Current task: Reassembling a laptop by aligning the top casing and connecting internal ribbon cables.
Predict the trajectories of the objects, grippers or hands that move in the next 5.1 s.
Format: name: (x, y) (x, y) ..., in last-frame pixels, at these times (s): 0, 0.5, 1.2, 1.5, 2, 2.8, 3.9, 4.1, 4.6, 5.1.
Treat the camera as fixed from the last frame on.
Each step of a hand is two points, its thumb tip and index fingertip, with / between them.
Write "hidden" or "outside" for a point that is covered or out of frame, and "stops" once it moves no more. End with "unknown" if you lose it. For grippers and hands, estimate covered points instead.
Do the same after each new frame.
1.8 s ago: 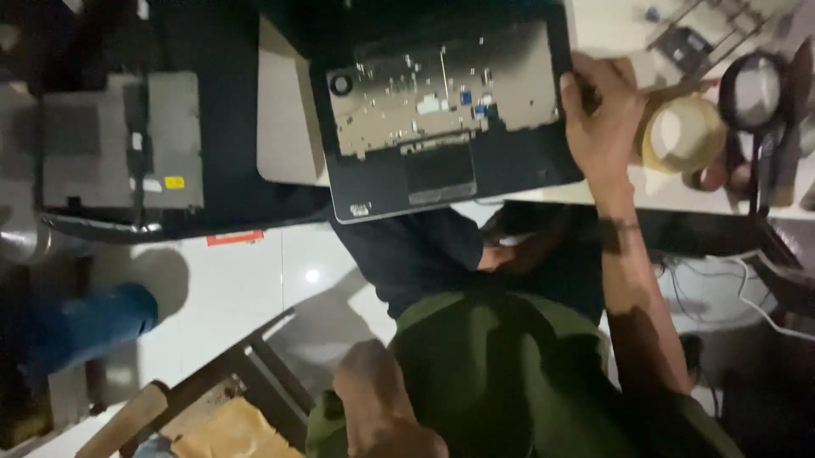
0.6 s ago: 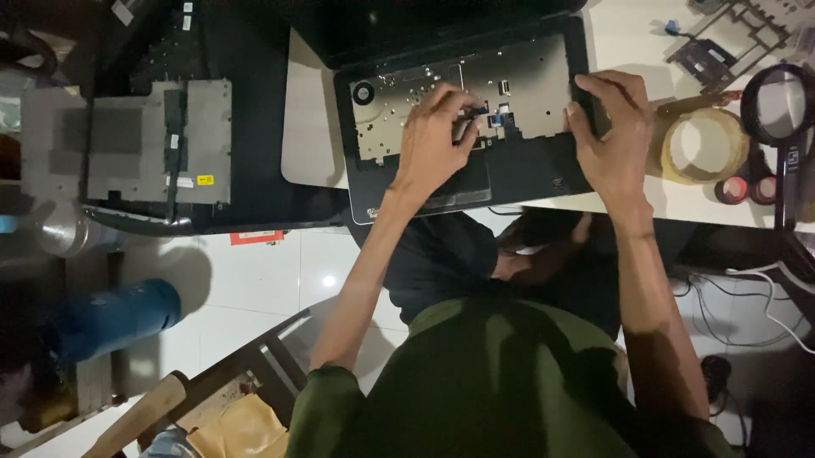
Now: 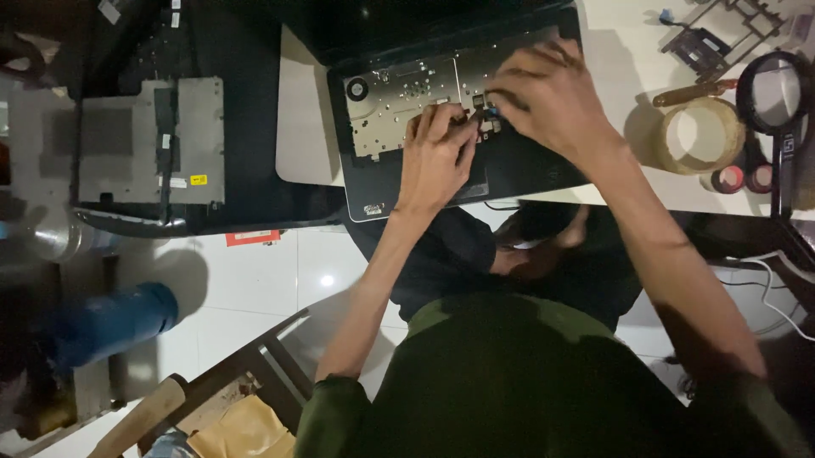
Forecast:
left hand: (472, 132)/(473, 125) (468, 134)/(476, 121) (470, 129)/(474, 123) (462, 136)/(465, 130) (463, 135)/(466, 127) (469, 110)/(469, 102) (462, 99)/(465, 87) (463, 98)/(465, 85) (461, 116)/(458, 114) (461, 118)/(460, 108)
right hand: (494, 95)/(487, 84) (481, 96)/(483, 88) (491, 95)/(490, 85) (482, 96)/(486, 85) (489, 108)/(477, 82) (498, 96)/(492, 88) (490, 103)/(496, 104) (488, 104)/(499, 105) (487, 101)/(490, 92) (487, 101)/(485, 94)

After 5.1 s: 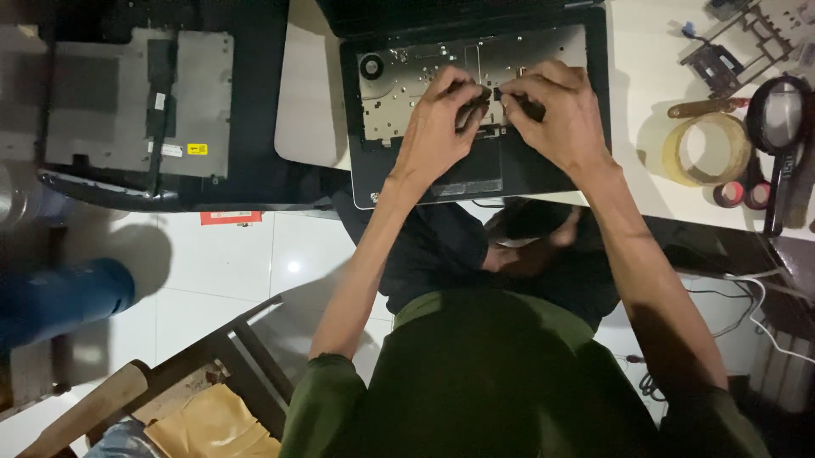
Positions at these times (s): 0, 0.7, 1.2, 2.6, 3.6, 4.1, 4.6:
left hand: (481, 109)/(481, 98) (484, 90)/(487, 77) (493, 102)/(484, 102) (498, 105)/(490, 98) (489, 102)/(493, 104) (500, 102)/(502, 95) (499, 107)/(500, 95)
right hand: (508, 94)/(507, 86) (512, 93)/(516, 91) (511, 92)/(522, 107) (517, 89)/(543, 98) (520, 91)/(513, 91) (527, 87)/(519, 74) (514, 80)/(511, 73)

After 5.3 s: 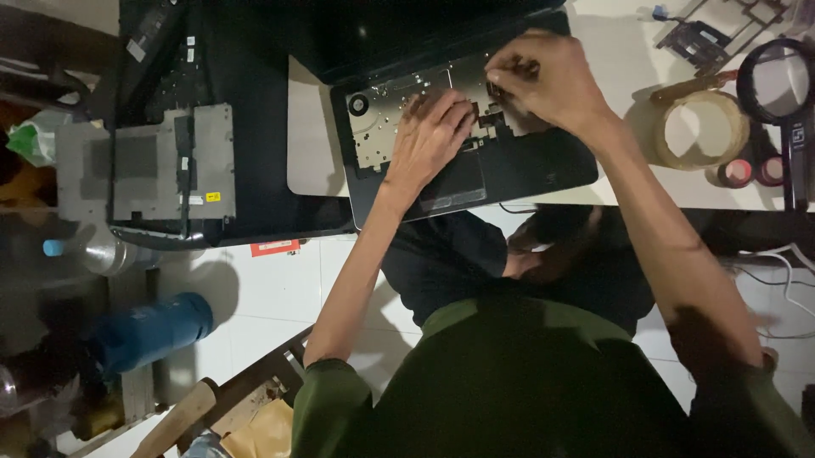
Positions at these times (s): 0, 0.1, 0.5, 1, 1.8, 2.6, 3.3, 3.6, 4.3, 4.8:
right hand: (491, 74)/(488, 70) (514, 74)/(511, 69) (554, 134)/(552, 128) (552, 144)/(552, 138) (548, 145)/(548, 139) (475, 117)/(480, 106) (472, 103)/(479, 110) (472, 105)/(476, 107) (479, 115)/(478, 112) (480, 113)/(482, 113)

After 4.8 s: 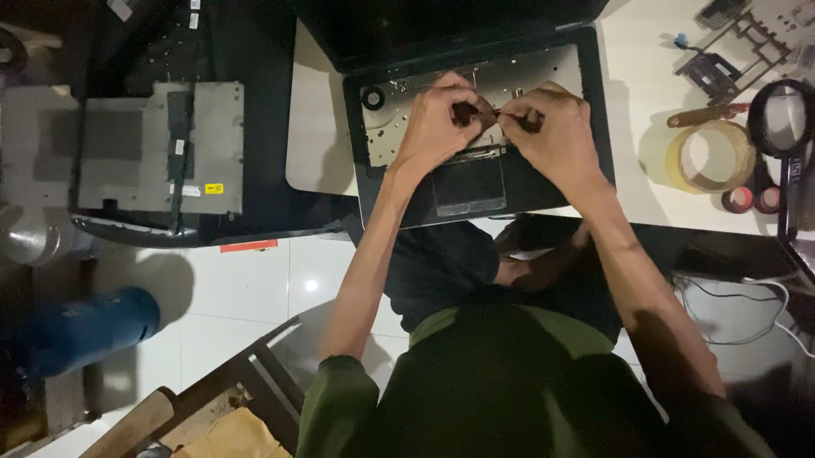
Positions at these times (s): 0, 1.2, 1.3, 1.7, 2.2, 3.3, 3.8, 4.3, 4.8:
left hand: (482, 117)/(487, 113) (496, 120)/(493, 121) (496, 123)/(492, 119) (497, 121)/(493, 119) (500, 119)/(494, 120) (493, 122)/(490, 116) (483, 117)/(484, 113) (490, 111)/(482, 110) (485, 125)/(483, 119)
right hand: (506, 119)/(507, 118) (561, 121)/(560, 115) (560, 122)/(558, 116) (560, 123)/(559, 116) (561, 121)/(559, 113) (515, 126)/(511, 110) (501, 111)/(510, 116) (512, 117)/(513, 112) (506, 112)/(512, 113)

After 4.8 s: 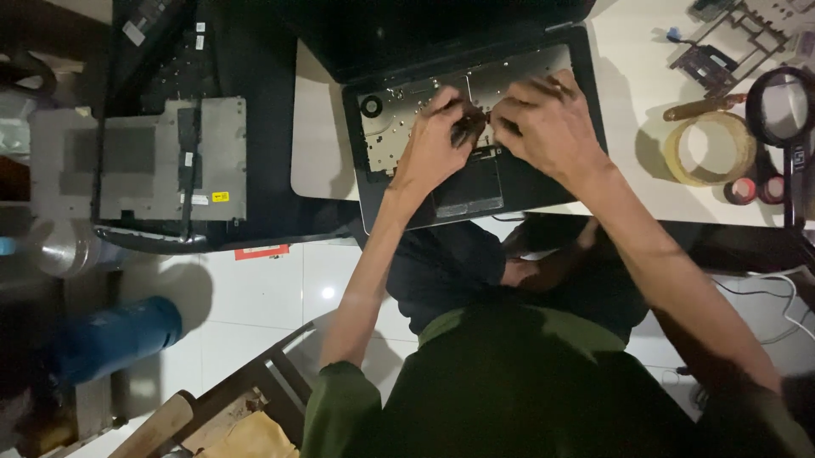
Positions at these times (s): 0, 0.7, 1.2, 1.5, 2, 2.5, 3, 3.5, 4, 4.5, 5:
black laptop with keyboard removed: (467, 103) (467, 103) (469, 96) (469, 99) (483, 65) (486, 82) (490, 91) stops
small ribbon cable with blue tab: (488, 117) (490, 118) (484, 124) (484, 124) (484, 124) (484, 124) (471, 131) stops
left hand: (477, 128)/(475, 123) (485, 123)/(478, 119) (491, 219)/(483, 196) (467, 221)/(456, 204) (403, 181)/(329, 168) (400, 155)/(395, 139) (452, 145)/(467, 133) (465, 137)/(464, 128) (470, 130)/(468, 128) (473, 128)/(468, 126) (469, 131)/(461, 130)
right hand: (497, 114)/(504, 115) (540, 103)/(539, 97) (601, 15)/outside outside (645, 48)/(649, 61) (628, 121)/(638, 118) (612, 143)/(622, 127) (602, 142)/(610, 128) (595, 140)/(602, 131) (598, 142)/(604, 134) (596, 137)/(608, 121)

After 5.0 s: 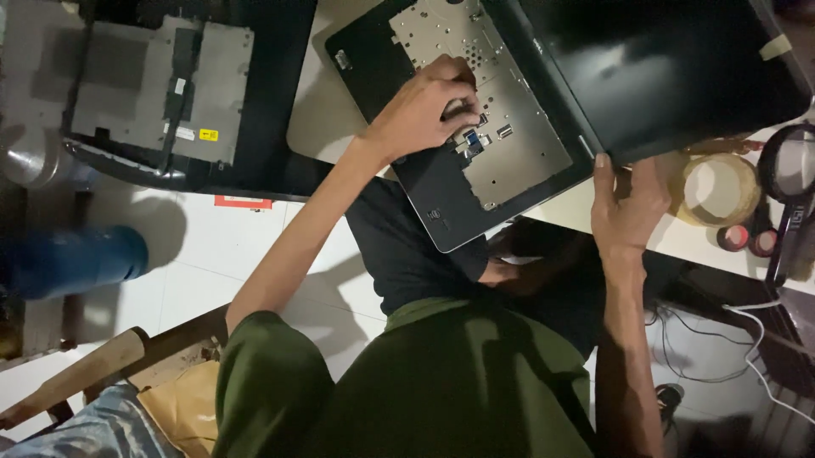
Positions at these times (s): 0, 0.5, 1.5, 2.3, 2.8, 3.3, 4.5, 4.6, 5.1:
left hand: (480, 120)/(472, 117) (478, 123)/(471, 115) (480, 116)/(479, 117) (484, 116)/(488, 111) (456, 129)/(480, 120) (454, 130)/(479, 120) (452, 125)/(474, 125) (457, 124)/(475, 124) (449, 124)/(466, 115)
right hand: (605, 153)/(620, 139) (604, 157)/(615, 144) (603, 158)/(614, 144) (607, 155)/(611, 156) (605, 155)/(616, 142) (602, 158)/(613, 149) (488, 137)/(485, 128) (487, 138)/(484, 128) (485, 150)/(479, 136)

